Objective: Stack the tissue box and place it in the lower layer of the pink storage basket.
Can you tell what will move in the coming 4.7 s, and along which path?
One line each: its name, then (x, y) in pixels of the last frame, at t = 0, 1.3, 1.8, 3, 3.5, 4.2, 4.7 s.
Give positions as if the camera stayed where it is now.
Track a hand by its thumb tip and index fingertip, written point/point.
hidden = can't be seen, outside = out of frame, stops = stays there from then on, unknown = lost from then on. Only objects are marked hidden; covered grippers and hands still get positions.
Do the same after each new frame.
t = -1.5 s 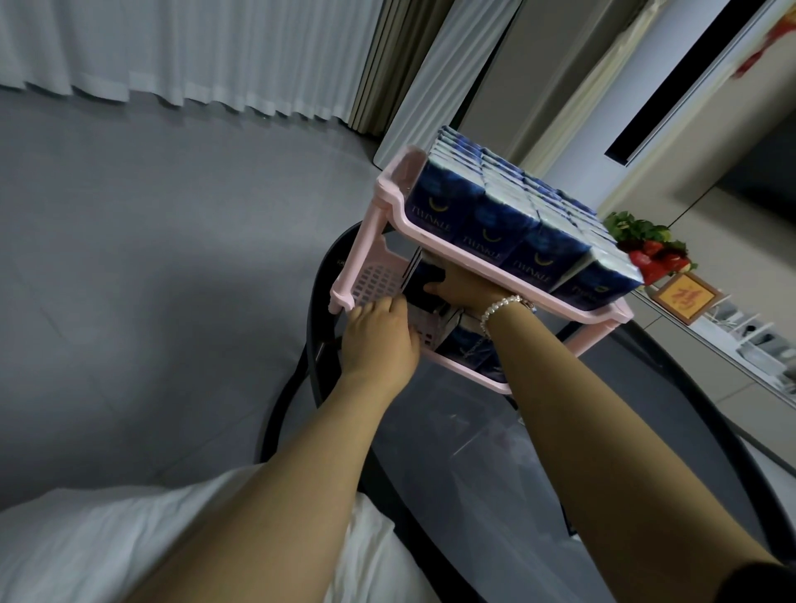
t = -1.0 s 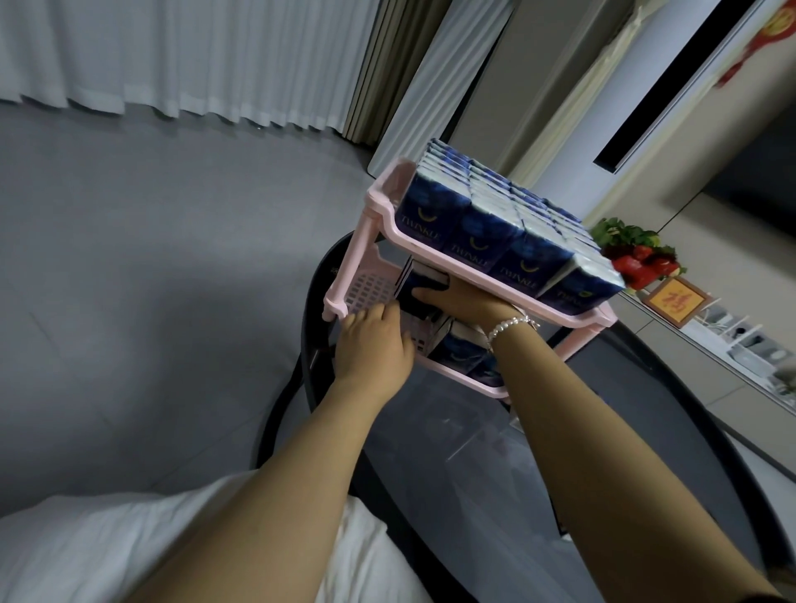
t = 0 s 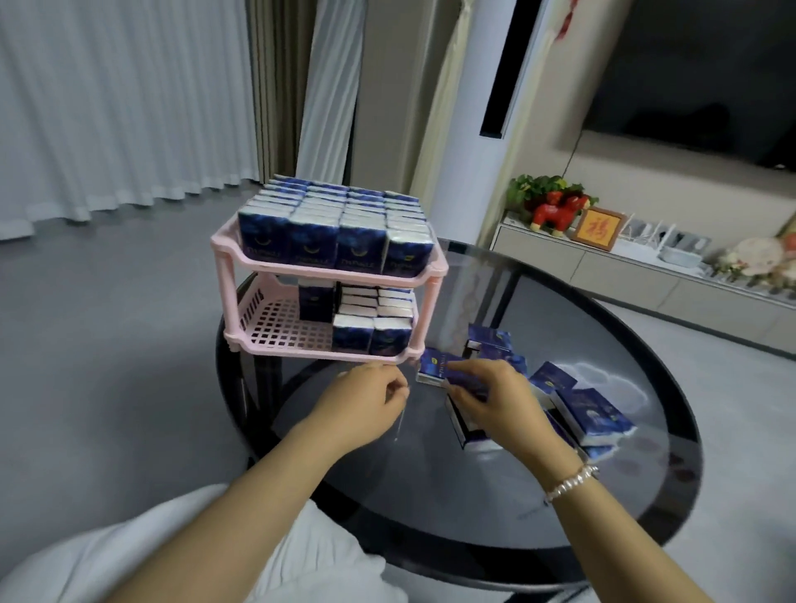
stack of blue tissue packs: (470, 426) (446, 407) (451, 412) (399, 382) (409, 375) (429, 387) (425, 388)
blue tissue pack: (434, 366) (434, 366) (434, 366) (452, 368) (450, 382) (456, 389) (454, 392)
blue tissue pack: hidden (551, 433) (551, 433) (551, 433) (551, 433) (534, 429) (521, 442)
left hand: (404, 384)/(407, 387) (436, 390)/(435, 372) (449, 420)/(444, 394) (400, 378)/(398, 372) (422, 376)/(425, 377) (456, 387)/(439, 388) (455, 391)/(436, 387)
right hand: (449, 386)/(443, 363) (475, 424)/(471, 401) (452, 422)/(465, 377) (447, 365)/(459, 371) (454, 384)/(456, 401) (544, 426)/(542, 425) (507, 449)/(527, 437)

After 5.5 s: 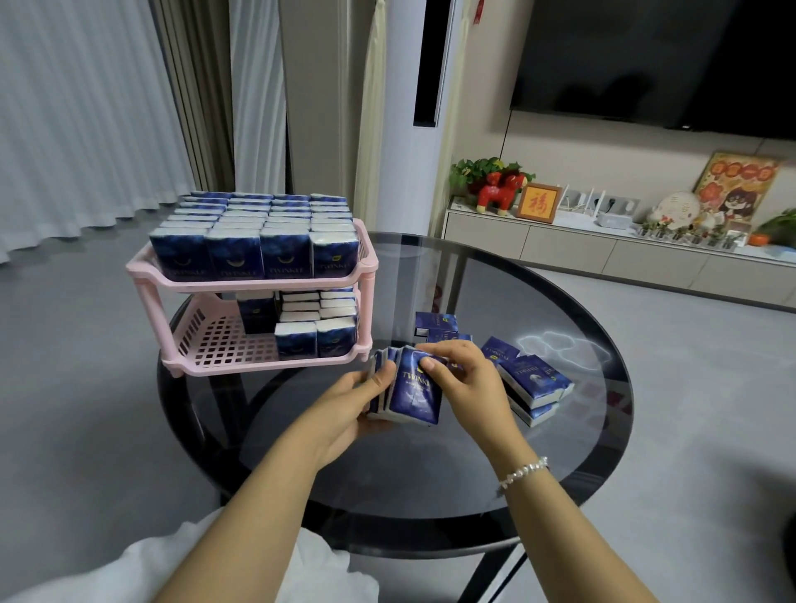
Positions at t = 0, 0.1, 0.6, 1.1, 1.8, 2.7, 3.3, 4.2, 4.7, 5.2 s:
stack of blue tissue packs: (382, 383) (380, 382) (385, 379) (389, 379) (282, 374) (248, 319) (256, 326) (253, 334) stops
blue tissue pack: (417, 388) (416, 388) (392, 420) (397, 417) hidden hidden hidden hidden hidden hidden
stack of blue tissue packs: (442, 364) (442, 364) (442, 364) (442, 364) (442, 364) (442, 364) (442, 364) (442, 364) (437, 358) (419, 348)
left hand: (398, 373)/(395, 376) (409, 391)/(390, 378) (395, 440)/(361, 352) (409, 433)/(356, 347) (296, 425)/(277, 347) (258, 348)/(242, 307) (262, 356)/(249, 332) (385, 358)/(390, 353) (430, 355)/(412, 337) (418, 352)/(404, 343)
right hand: (420, 358)/(414, 348) (416, 359)/(415, 339) (410, 426)/(395, 348) (407, 421)/(393, 335) (287, 413)/(261, 331) (240, 340)/(234, 297) (247, 344)/(251, 293) (452, 367)/(450, 355) (455, 367)/(461, 349) (458, 332)/(461, 322)

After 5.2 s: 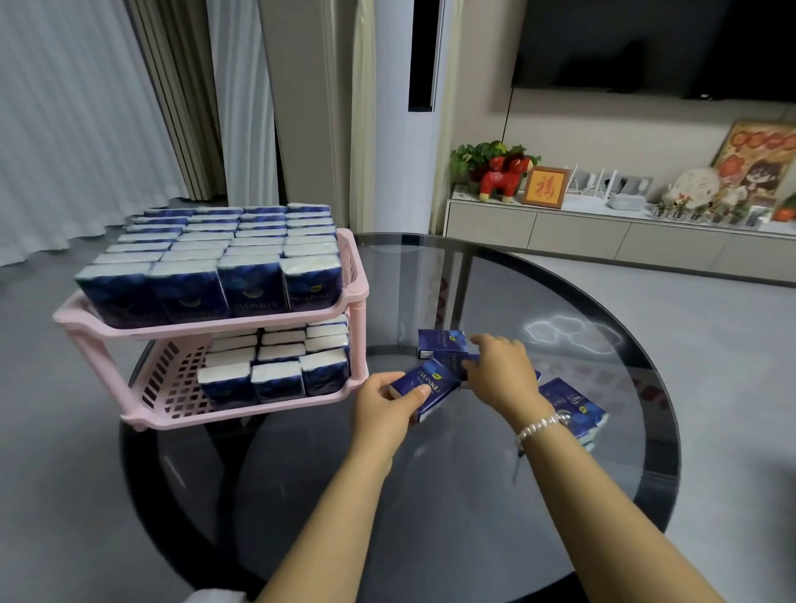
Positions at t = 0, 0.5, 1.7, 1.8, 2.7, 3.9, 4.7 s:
stack of blue tissue packs: (424, 385) (419, 389) (418, 389) (418, 388) (443, 392) (416, 384) (367, 429)
blue tissue pack: (453, 363) (458, 364) (417, 376) (417, 376) hidden hidden hidden
blue tissue pack: (442, 342) (442, 342) (440, 343) (439, 343) (441, 379) (476, 358) (398, 423)
left hand: (424, 386)/(406, 375) (413, 383)/(400, 372) (403, 371)/(392, 360) (402, 372)/(399, 361) (430, 374)/(430, 383) (405, 375)/(389, 380) (395, 440)/(365, 408)
right hand: (469, 357)/(471, 343) (448, 382)/(471, 352) (443, 338)/(457, 330) (440, 342)/(455, 333) (452, 361)/(446, 355) (482, 343)/(484, 358) (397, 410)/(383, 386)

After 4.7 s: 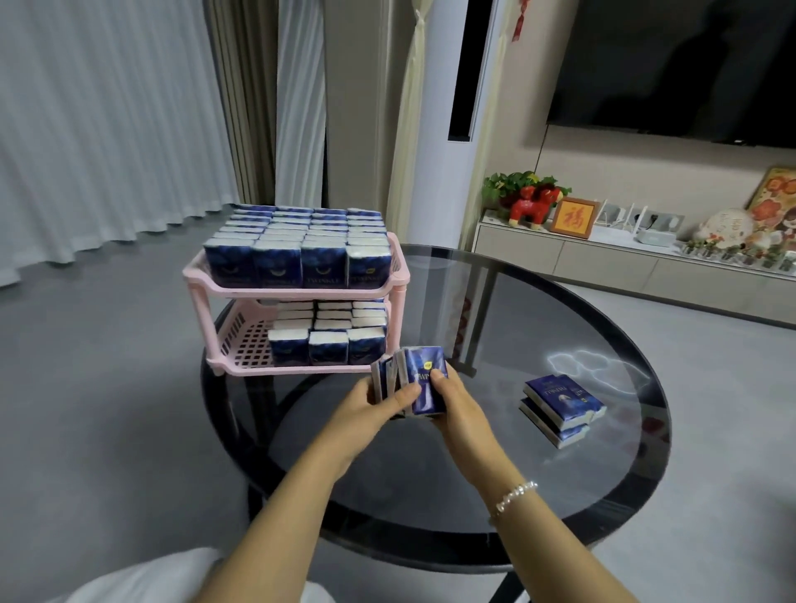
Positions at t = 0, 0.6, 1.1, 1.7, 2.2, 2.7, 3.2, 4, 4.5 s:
stack of blue tissue packs: (400, 382) (392, 413) (397, 405) (287, 385) (238, 352) (236, 337) (250, 324) stops
blue tissue pack: (425, 379) (406, 437) (407, 427) hidden hidden hidden hidden hidden hidden
left hand: (423, 386)/(397, 373) (405, 466)/(361, 363) (408, 444)/(372, 360) (289, 427)/(281, 365) (245, 390)/(186, 333) (234, 370)/(204, 324) (229, 346)/(212, 332) (229, 343)/(212, 330) (232, 338)/(212, 328)
right hand: (425, 369)/(414, 354) (417, 440)/(395, 358) (416, 440)/(381, 361) (297, 422)/(276, 350) (242, 391)/(237, 314) (237, 370)/(239, 301) (244, 340)/(251, 298) (239, 326)/(230, 312) (231, 326)/(230, 302)

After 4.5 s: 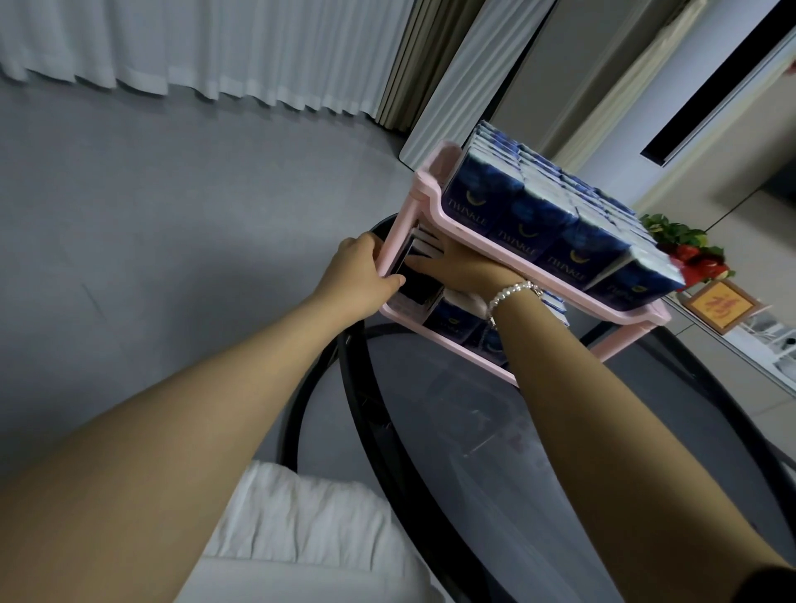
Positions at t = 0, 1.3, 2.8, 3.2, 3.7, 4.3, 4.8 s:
stack of blue tissue packs: hidden (696, 539) (549, 418) (556, 420) (554, 465) (537, 398) (438, 312)
left hand: (403, 274)/(382, 249) (680, 504)/(677, 483) (615, 418)/(600, 432) (629, 434)/(621, 440) (631, 487)/(597, 503) (607, 445)/(621, 432) (444, 351)/(439, 293)
right hand: (405, 258)/(408, 229) (760, 569)/(755, 542) (640, 453)/(642, 452) (650, 457)/(634, 452) (675, 517)/(642, 528) (663, 457)/(661, 428) (479, 342)/(499, 288)

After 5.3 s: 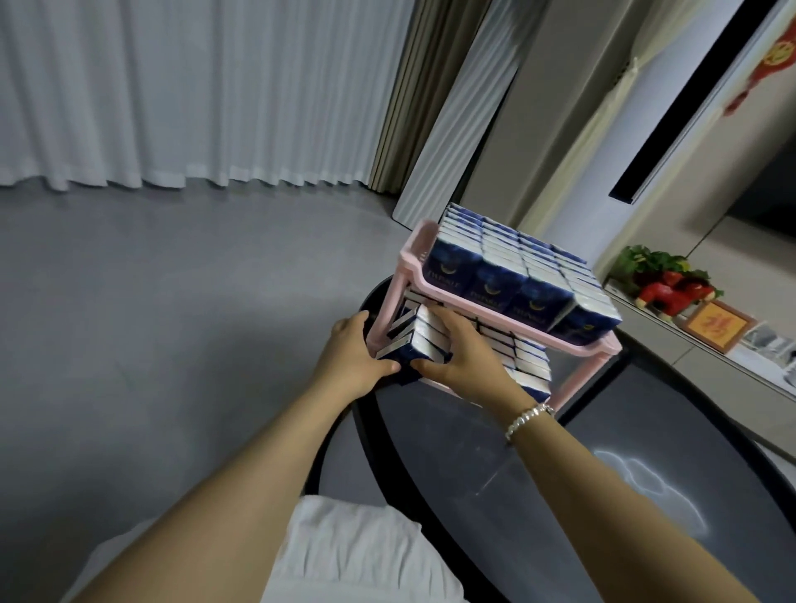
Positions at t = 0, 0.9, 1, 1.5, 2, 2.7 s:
pink two-tier storage basket: (490, 331) (490, 331) (490, 331) (490, 331) (497, 333) (544, 341)
left hand: (396, 364)/(367, 311) (395, 340)/(378, 319) (392, 345)/(379, 322) (404, 347)/(383, 322) (410, 349)/(387, 312) (459, 356)/(430, 319)
right hand: (410, 362)/(425, 301) (416, 334)/(417, 286) (411, 339)/(413, 289) (415, 341)/(419, 303) (432, 357)/(443, 320) (506, 378)/(518, 344)

